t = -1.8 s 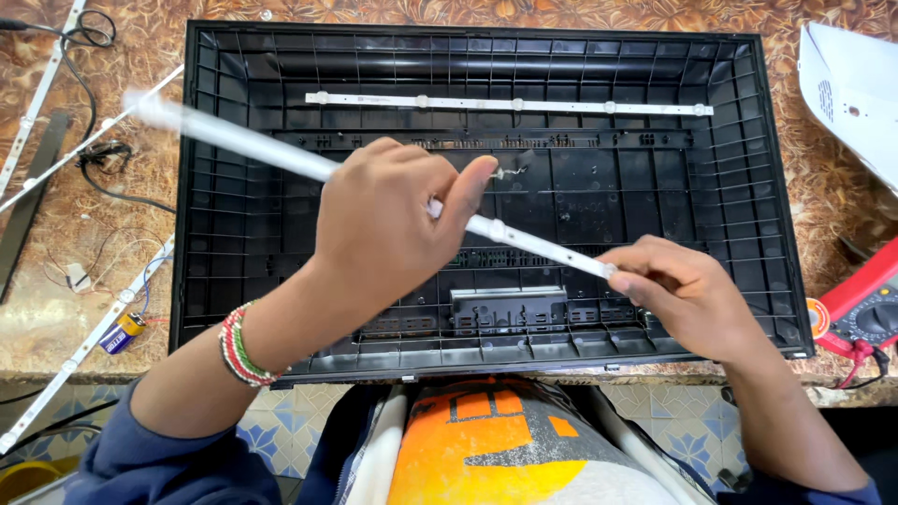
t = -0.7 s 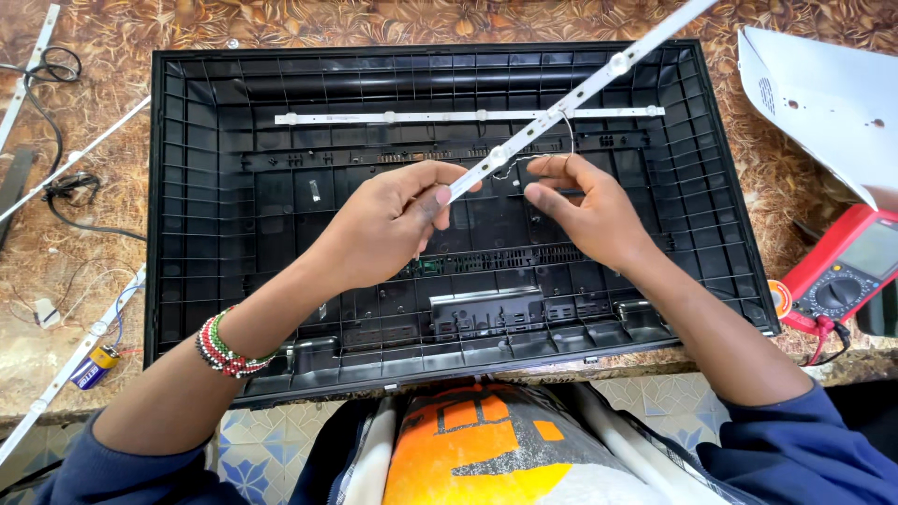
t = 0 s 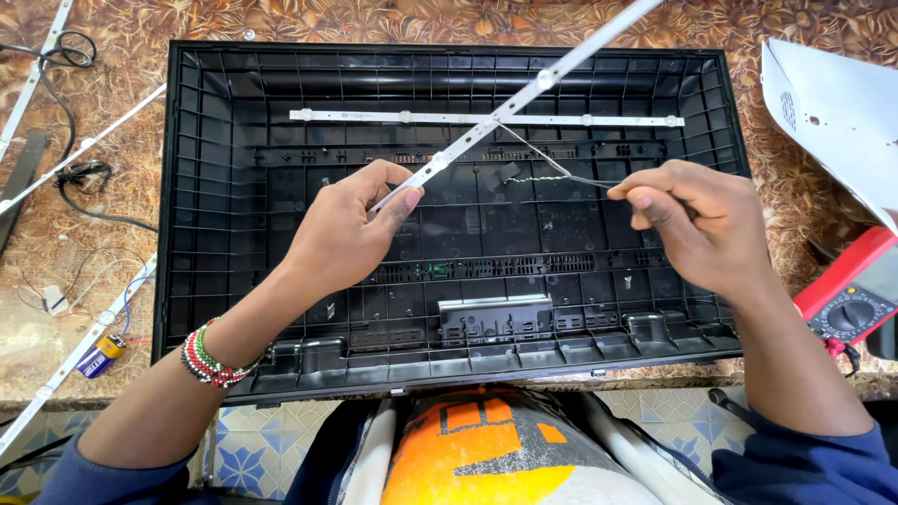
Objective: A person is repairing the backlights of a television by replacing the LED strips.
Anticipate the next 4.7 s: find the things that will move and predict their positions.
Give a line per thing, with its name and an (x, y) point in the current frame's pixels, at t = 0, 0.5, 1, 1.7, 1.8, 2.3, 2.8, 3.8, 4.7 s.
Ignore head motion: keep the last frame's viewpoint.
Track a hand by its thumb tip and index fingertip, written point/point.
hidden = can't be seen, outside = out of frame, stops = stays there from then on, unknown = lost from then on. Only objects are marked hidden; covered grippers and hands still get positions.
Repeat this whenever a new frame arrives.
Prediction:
white LED strip with wires: (540, 84) (449, 268) (441, 244) (447, 242) (450, 239) (452, 253) (457, 257) (484, 270) (486, 270)
left hand: (414, 194)/(417, 199) (410, 268)/(415, 287) (422, 255)/(412, 251) (406, 249)/(423, 248) (404, 252)/(428, 242) (315, 282)/(315, 244) (241, 285)/(249, 282) (250, 297)/(254, 280) (254, 292)/(257, 281)
right hand: (636, 191)/(616, 196) (552, 161)/(543, 163) (501, 123)/(508, 115) (480, 120)/(475, 119) (481, 117)/(476, 115) (592, 246)/(577, 218) (609, 232)/(601, 232) (634, 251)/(625, 256) (635, 254)/(625, 254)

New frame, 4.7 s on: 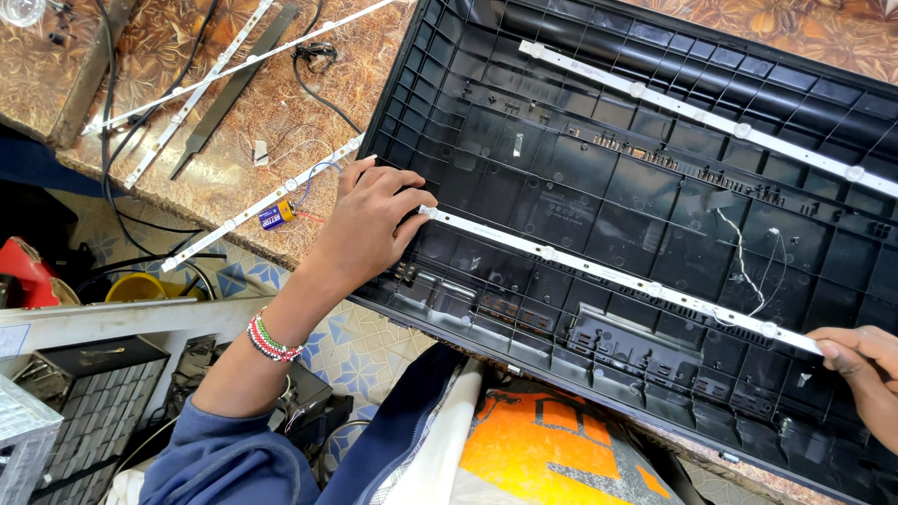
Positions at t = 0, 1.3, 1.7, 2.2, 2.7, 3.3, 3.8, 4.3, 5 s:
left hand: (425, 215)/(431, 206) (429, 215)/(433, 207) (431, 214)/(435, 204) (430, 213)/(435, 200) (486, 248)/(499, 232) (483, 277)/(478, 225) (470, 269)/(470, 225) (505, 296)/(508, 248) (582, 339)/(571, 261)
right hand: (824, 344)/(806, 337) (811, 358)/(802, 333) (815, 363)/(812, 333) (826, 356)/(819, 329) (792, 348)/(794, 327) (790, 357)/(790, 333) (801, 376)/(795, 338) (787, 348)/(787, 330) (792, 352)/(785, 329)

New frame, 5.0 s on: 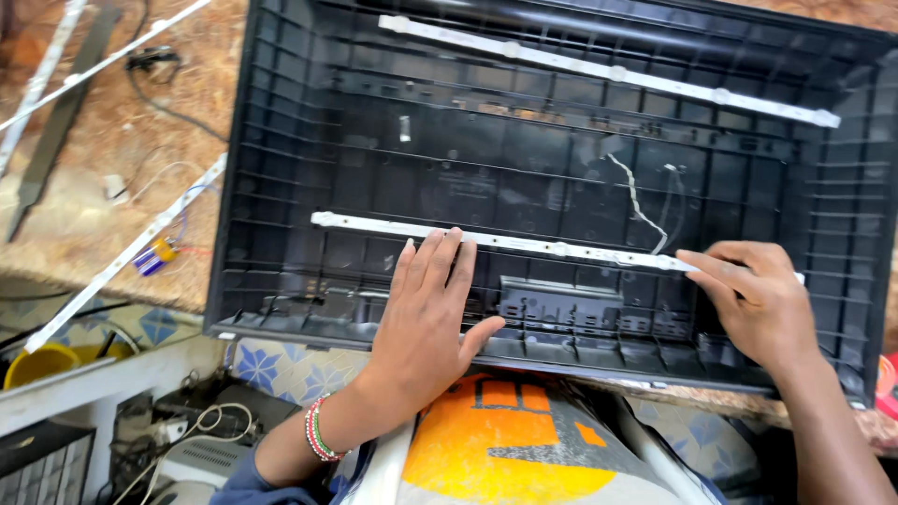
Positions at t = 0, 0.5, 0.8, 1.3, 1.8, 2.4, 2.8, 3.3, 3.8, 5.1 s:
left hand: (502, 319)/(473, 245) (542, 327)/(501, 247) (564, 328)/(528, 244) (565, 334)/(537, 244) (569, 332)/(539, 246) (608, 344)/(598, 254) (605, 342)/(597, 257) (594, 334)/(592, 259) (570, 280)/(573, 245) (441, 248)/(446, 222)
right hand: (697, 276)/(686, 257) (713, 278)/(680, 260) (730, 281)/(678, 261) (725, 278)/(680, 259) (707, 283)/(706, 260) (749, 277)/(743, 264) (760, 284)/(751, 266) (783, 293)/(782, 268) (789, 292)/(775, 268) (743, 284)/(734, 265)

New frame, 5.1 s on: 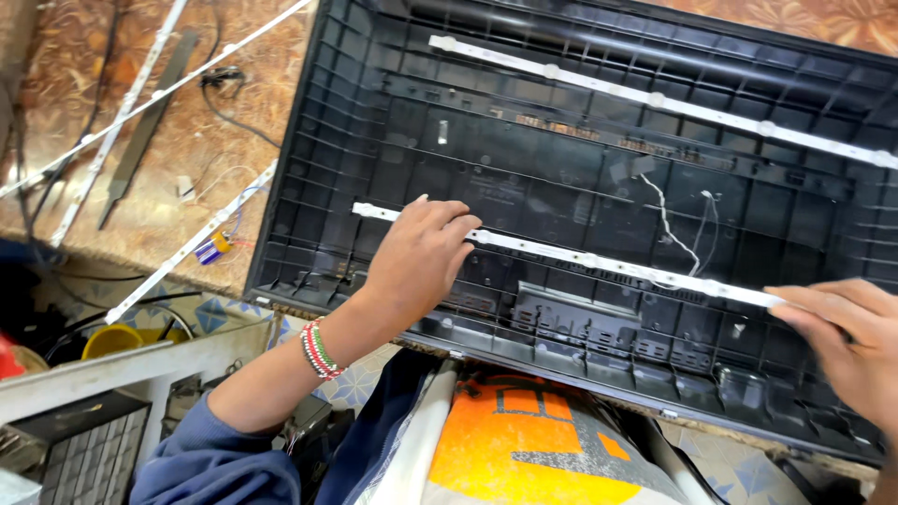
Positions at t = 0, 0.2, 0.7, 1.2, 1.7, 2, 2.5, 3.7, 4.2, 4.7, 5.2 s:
white LED strip with wires: (589, 260) (621, 275) (599, 239) (732, 191) (726, 257) (641, 279) (614, 262) (594, 256) (585, 261) (588, 256) (585, 264)
left hand: (471, 248)/(477, 224) (464, 250)/(474, 228) (486, 187)/(484, 183) (693, 279)/(687, 264) (597, 255)/(593, 265) (519, 263)/(559, 254) (491, 240)/(524, 216) (350, 214)/(349, 198) (351, 212)/(352, 199) (420, 257)/(414, 211) (473, 294)/(433, 226)
right hand: (783, 310)/(774, 290) (836, 321)/(815, 313) (785, 336)/(764, 304) (644, 295)/(636, 276) (809, 269)/(813, 237) (762, 323)/(737, 285) (721, 305)/(704, 272) (705, 296)/(688, 264) (694, 302)/(678, 272) (681, 290)/(685, 275) (681, 303)/(678, 286)

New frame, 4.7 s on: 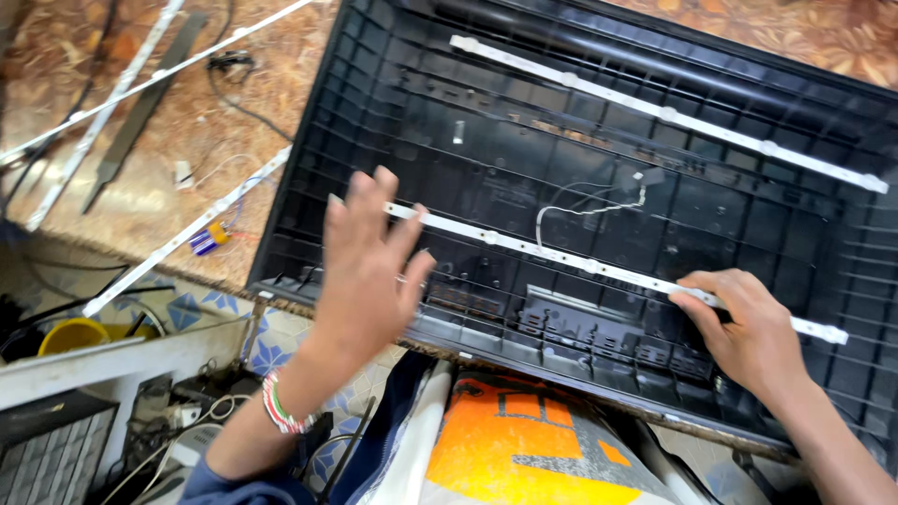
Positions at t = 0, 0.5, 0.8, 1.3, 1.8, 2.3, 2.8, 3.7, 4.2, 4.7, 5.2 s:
white LED strip with wires: (593, 265) (588, 274) (588, 281) (589, 268) (590, 266) (590, 268) (588, 269) (589, 268) (585, 271) (573, 272) (578, 274)
left hand: (428, 259)/(424, 213) (479, 299)/(441, 229) (455, 288)/(416, 223) (453, 284)/(420, 224) (491, 295)/(463, 232) (495, 305)/(470, 233) (561, 332)/(530, 253) (562, 331)/(542, 254) (634, 357)/(611, 273) (667, 378)/(660, 291) (669, 379)/(666, 291)
right hand: (679, 302)/(682, 287) (678, 314)/(675, 297) (680, 324)/(673, 307) (676, 302)/(677, 285) (671, 299)/(665, 279) (672, 301)/(670, 283) (672, 304)/(669, 284) (677, 299)/(688, 287) (709, 318)/(695, 292) (823, 345)/(823, 327) (818, 341)/(815, 326)

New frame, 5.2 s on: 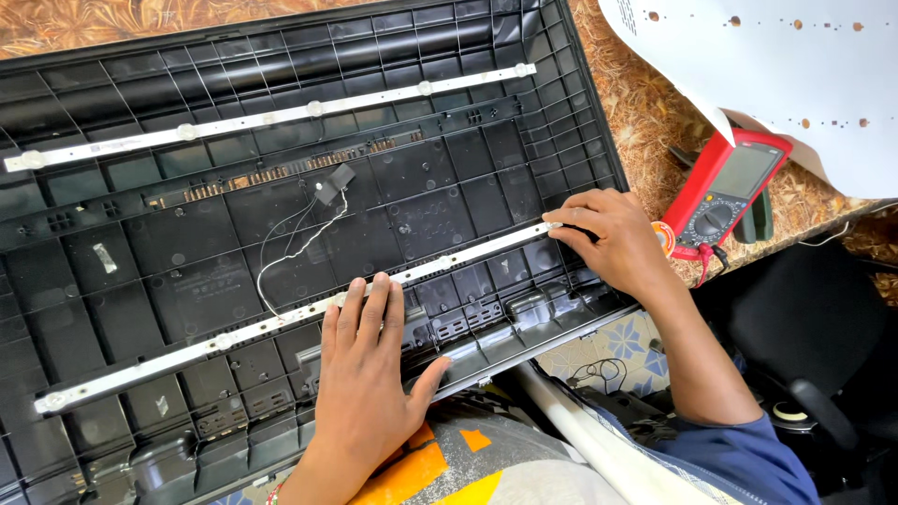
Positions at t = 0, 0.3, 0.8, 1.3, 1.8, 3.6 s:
white LED strip with wires: (341, 300) (335, 303) (339, 302) (336, 301) (351, 294) (372, 277)
left hand: (446, 359)/(395, 286) (445, 357)/(393, 288) (445, 358)/(396, 286) (438, 357)/(398, 286) (431, 369)/(381, 297) unknown
right hand: (553, 232)/(547, 220) (553, 235)/(545, 224) (575, 220)/(559, 211) (572, 211)/(562, 204) (550, 234)/(543, 216) (478, 248)/(463, 224)

